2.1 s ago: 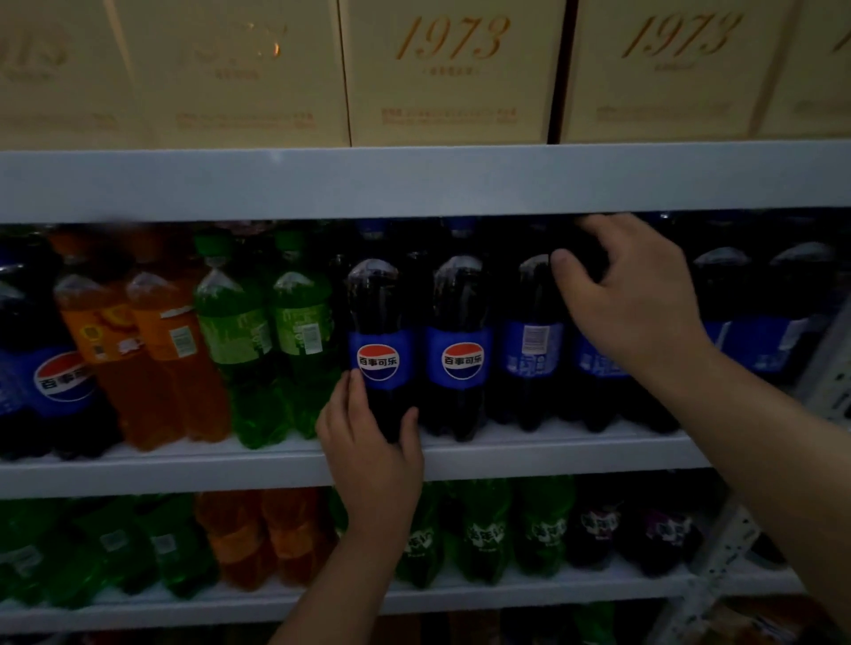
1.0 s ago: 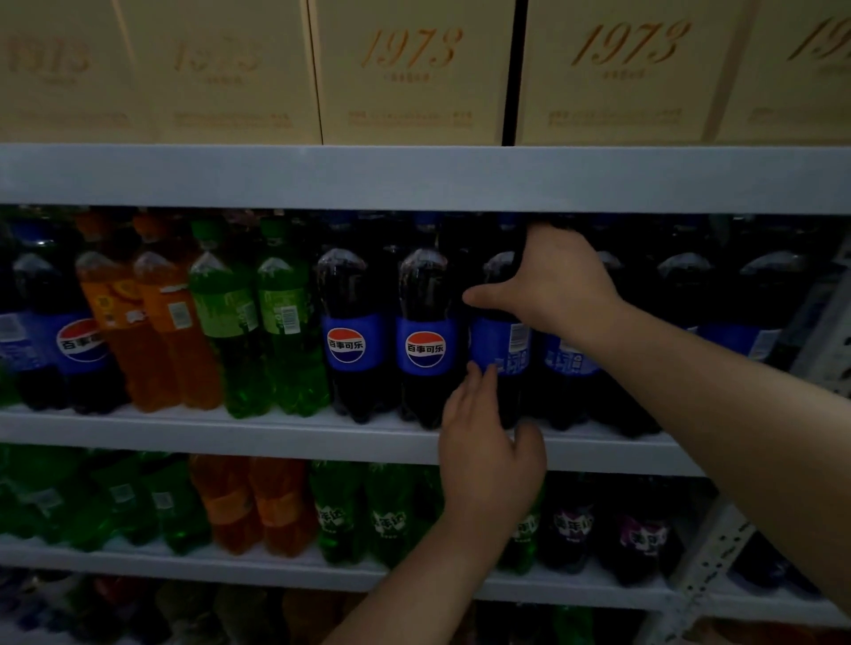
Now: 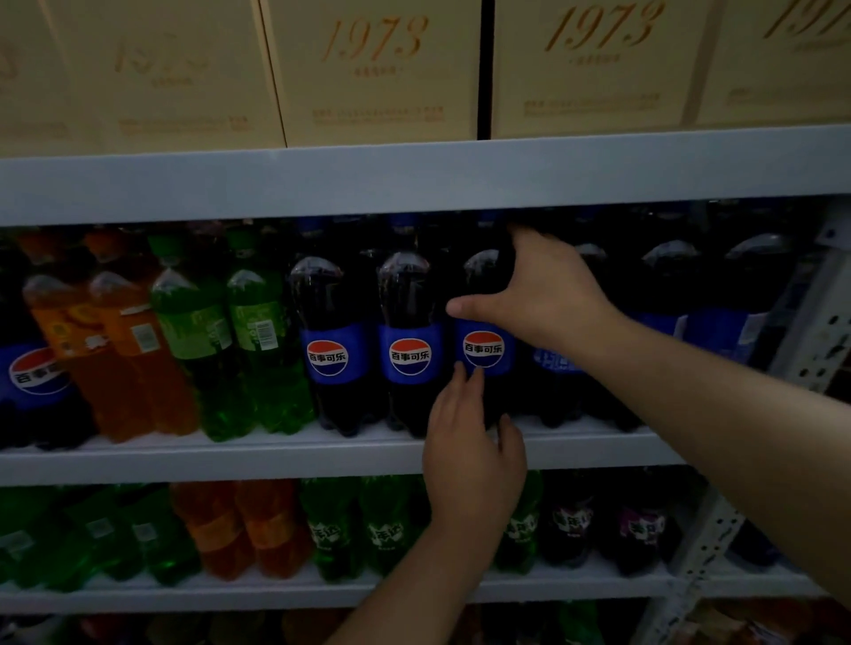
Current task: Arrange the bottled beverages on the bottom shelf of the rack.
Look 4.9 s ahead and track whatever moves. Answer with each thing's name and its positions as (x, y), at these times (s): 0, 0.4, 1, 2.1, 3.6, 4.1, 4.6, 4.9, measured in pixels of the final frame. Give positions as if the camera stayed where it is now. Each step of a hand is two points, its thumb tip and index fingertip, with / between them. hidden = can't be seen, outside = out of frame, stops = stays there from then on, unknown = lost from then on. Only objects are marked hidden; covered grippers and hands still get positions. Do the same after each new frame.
large Pepsi bottle: (561, 351) (561, 351) (569, 326) (565, 327) (581, 326) stops
large Pepsi bottle: (660, 306) (660, 306) (660, 306) (660, 306) (673, 327) (658, 324) stops
large Pepsi bottle: (734, 309) (734, 309) (734, 309) (734, 309) (734, 309) (734, 309) (734, 309) (754, 325)
left hand: (506, 409)/(477, 357) (510, 421)/(487, 372) (533, 401)/(512, 362) (595, 418)/(562, 361) (607, 373)/(578, 292) (599, 393)/(573, 315) (649, 410)/(629, 360) (676, 412)/(662, 360)
right hand: (449, 303)/(486, 239) (502, 267)/(523, 220) (550, 285)/(577, 233) (547, 294)/(577, 235) (629, 282)/(665, 244) (622, 280)/(664, 237) (632, 283)/(665, 234) (733, 253)/(779, 225)

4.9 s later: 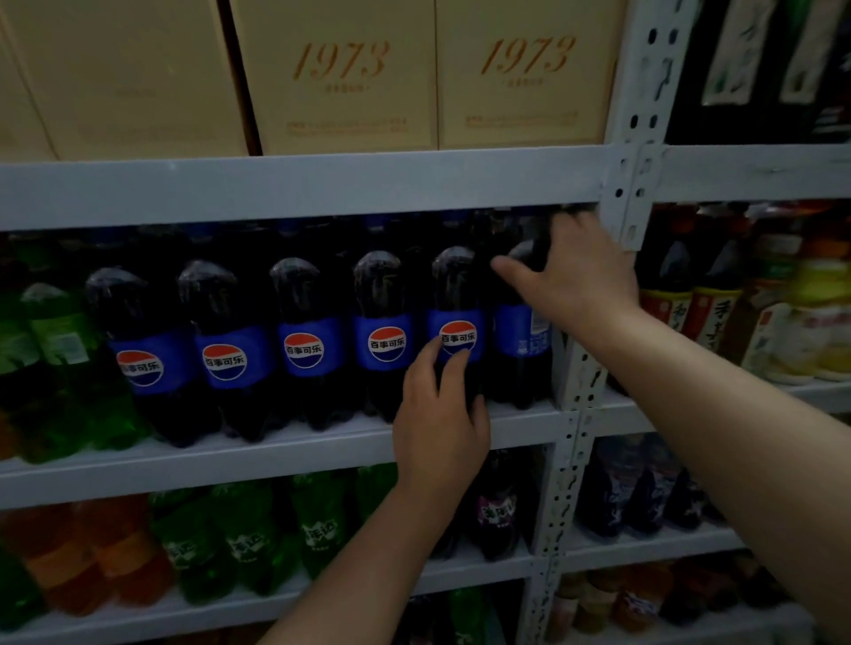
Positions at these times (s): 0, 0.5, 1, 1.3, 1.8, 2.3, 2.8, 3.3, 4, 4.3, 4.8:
left hand: (474, 399)/(459, 353) (477, 399)/(453, 346) (474, 404)/(456, 345) (472, 404)/(455, 345) (472, 404)/(453, 347) (468, 405)/(454, 353) (435, 433)/(430, 400) (425, 500)/(414, 476) (456, 480)/(424, 468) (459, 486)/(425, 462) (439, 489)/(420, 462)
right hand: (496, 254)/(542, 230) (512, 260)/(524, 253) (508, 260)/(521, 246) (489, 267)/(537, 240) (487, 275)/(530, 235) (496, 265)/(524, 237) (500, 269)/(524, 240) (547, 308)/(565, 275) (473, 533)/(506, 502) (473, 535)/(505, 498) (467, 539)/(501, 502)

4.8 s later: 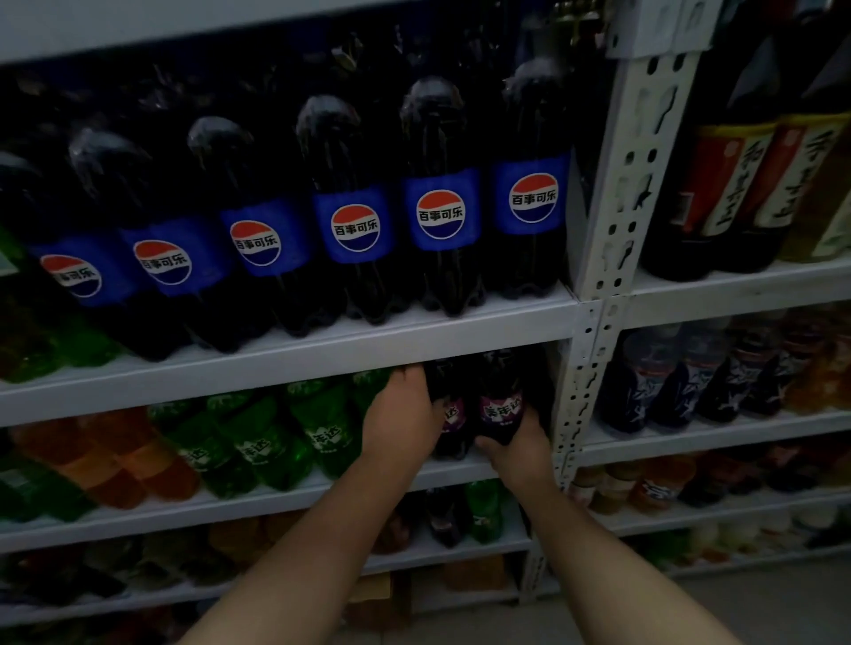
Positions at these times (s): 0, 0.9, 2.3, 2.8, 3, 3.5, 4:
orange soda bottle: (82, 465) (82, 465) (58, 474) (43, 475) (46, 474) (34, 478) (46, 474)
orange soda bottle: (146, 456) (146, 456) (114, 463) (118, 461) (108, 462) (84, 469) (104, 466)
left hand: (442, 393)/(420, 366) (64, 532)/(56, 516) (35, 438)/(36, 418) (28, 441)/(28, 433) (42, 427)/(23, 434) (29, 430)/(29, 437) (37, 436)/(44, 418)
right hand: (476, 439)/(514, 402) (151, 516)/(160, 485) (41, 427)/(98, 413) (76, 425)/(101, 412) (53, 427)/(101, 402) (49, 426)/(70, 414) (77, 425)/(105, 410)

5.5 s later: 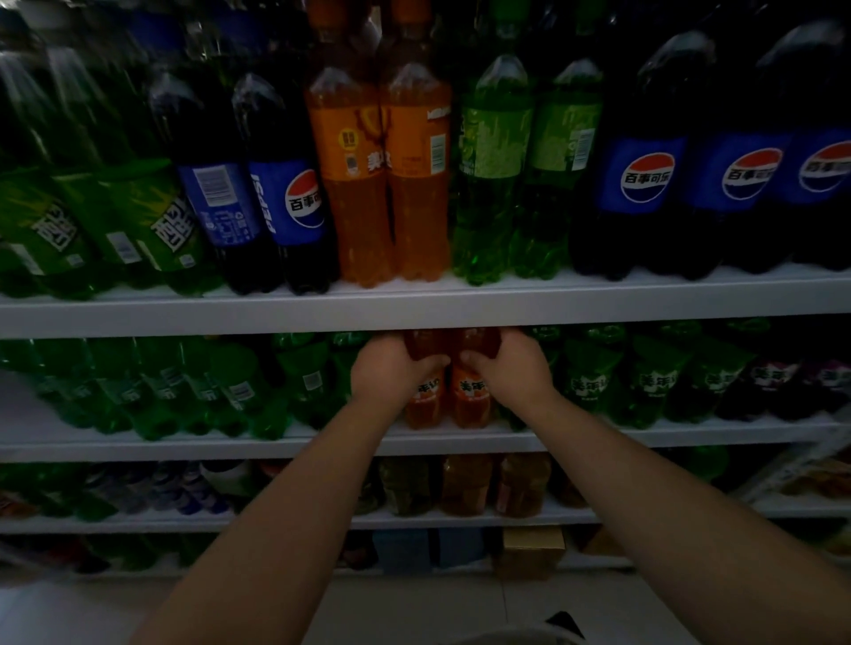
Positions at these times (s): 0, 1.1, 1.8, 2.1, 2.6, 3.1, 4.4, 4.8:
orange Mirinda bottle: (351, 153) (351, 153) (351, 153) (356, 169) (353, 166) (352, 161) (353, 145) (353, 145)
orange Mirinda bottle: (418, 149) (417, 158) (418, 162) (418, 165) (414, 157) (415, 154) (448, 78) (448, 78)
green Mirinda bottle: (492, 149) (492, 149) (492, 149) (492, 149) (492, 149) (492, 149) (492, 149) (524, 114)
green Mirinda bottle: (561, 146) (561, 146) (561, 146) (561, 146) (561, 146) (561, 146) (561, 146) (555, 163)
left hand: (448, 356)/(418, 332) (396, 228)/(340, 192) (351, 157)/(297, 124) (353, 92)/(288, 15) (361, 70)/(311, 15) (357, 72)/(333, 37) (498, 129)/(484, 65) (515, 112)/(495, 4)
right hand: (460, 350)/(473, 339) (386, 24)/(403, 30) (393, 55)/(394, 32) (349, 85)/(407, 17) (375, 54)/(388, 27) (392, 83)/(389, 53) (553, 34)/(599, 5) (566, 53)/outside

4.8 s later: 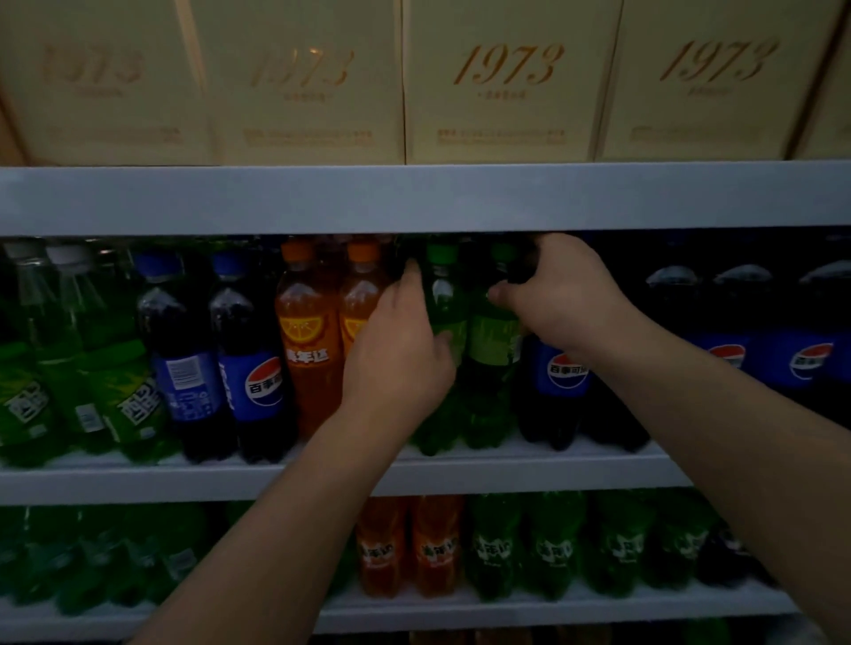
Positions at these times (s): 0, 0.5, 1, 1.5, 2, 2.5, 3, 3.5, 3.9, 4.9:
green Mirinda bottle: (495, 343) (506, 339) (516, 340) (515, 341) (502, 341) (502, 336) (494, 340) stops
left hand: (446, 324)/(425, 251) (465, 354)/(448, 265) (467, 356)/(425, 261) (468, 363)/(431, 251) (457, 444)/(412, 402) (455, 443)/(419, 412) (458, 446)/(413, 405) (454, 438)/(410, 397) (452, 435)/(409, 397) (409, 455)/(393, 427)
right hand: (484, 283)/(497, 243) (469, 285)/(502, 247) (482, 290)/(503, 250) (490, 312)/(505, 236) (474, 312)/(502, 241) (504, 334)/(526, 300) (452, 316)/(499, 293) (468, 280)/(501, 291) (494, 290)/(495, 283) (459, 401)/(468, 363)

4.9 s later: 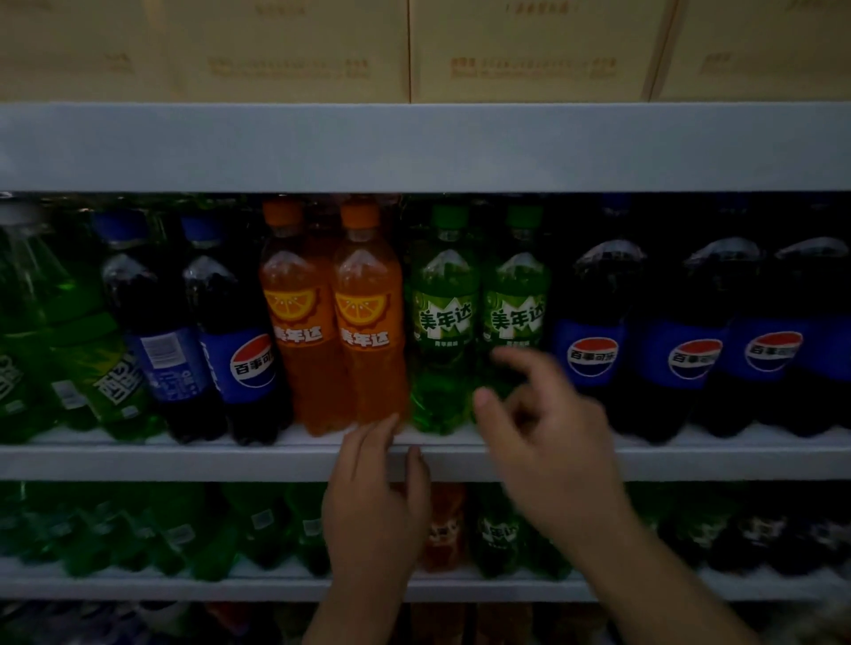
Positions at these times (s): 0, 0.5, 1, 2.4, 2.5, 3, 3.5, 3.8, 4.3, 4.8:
small Pepsi bottle: (233, 336) (233, 336) (240, 336) (206, 335) (204, 333) (195, 332) (107, 308) stops
small Pepsi bottle: (160, 332) (160, 332) (148, 331) (65, 335) (68, 337) (46, 338) outside stops
green soda bottle with white cap: (82, 332) (82, 332) (82, 332) (82, 332) (82, 332) (82, 332) (82, 332) (73, 331) (43, 330) outside
left hand: (412, 445)/(396, 414) (186, 436)/(150, 417) (176, 384)/(112, 328) (131, 306)/(76, 227) (130, 299)/(111, 230) (153, 294)/(108, 226) (95, 426)/(62, 401) (132, 426)/(89, 397) (132, 425)/(86, 391) (63, 437)/(43, 403)
right hand: (470, 396)/(482, 350) (244, 407)/(246, 374) (165, 278)/(186, 207) (182, 289)/(176, 187) (187, 296)/(172, 186) (185, 297)/(181, 190) outside/(5, 211) outside/(32, 248) outside/(52, 245) outside

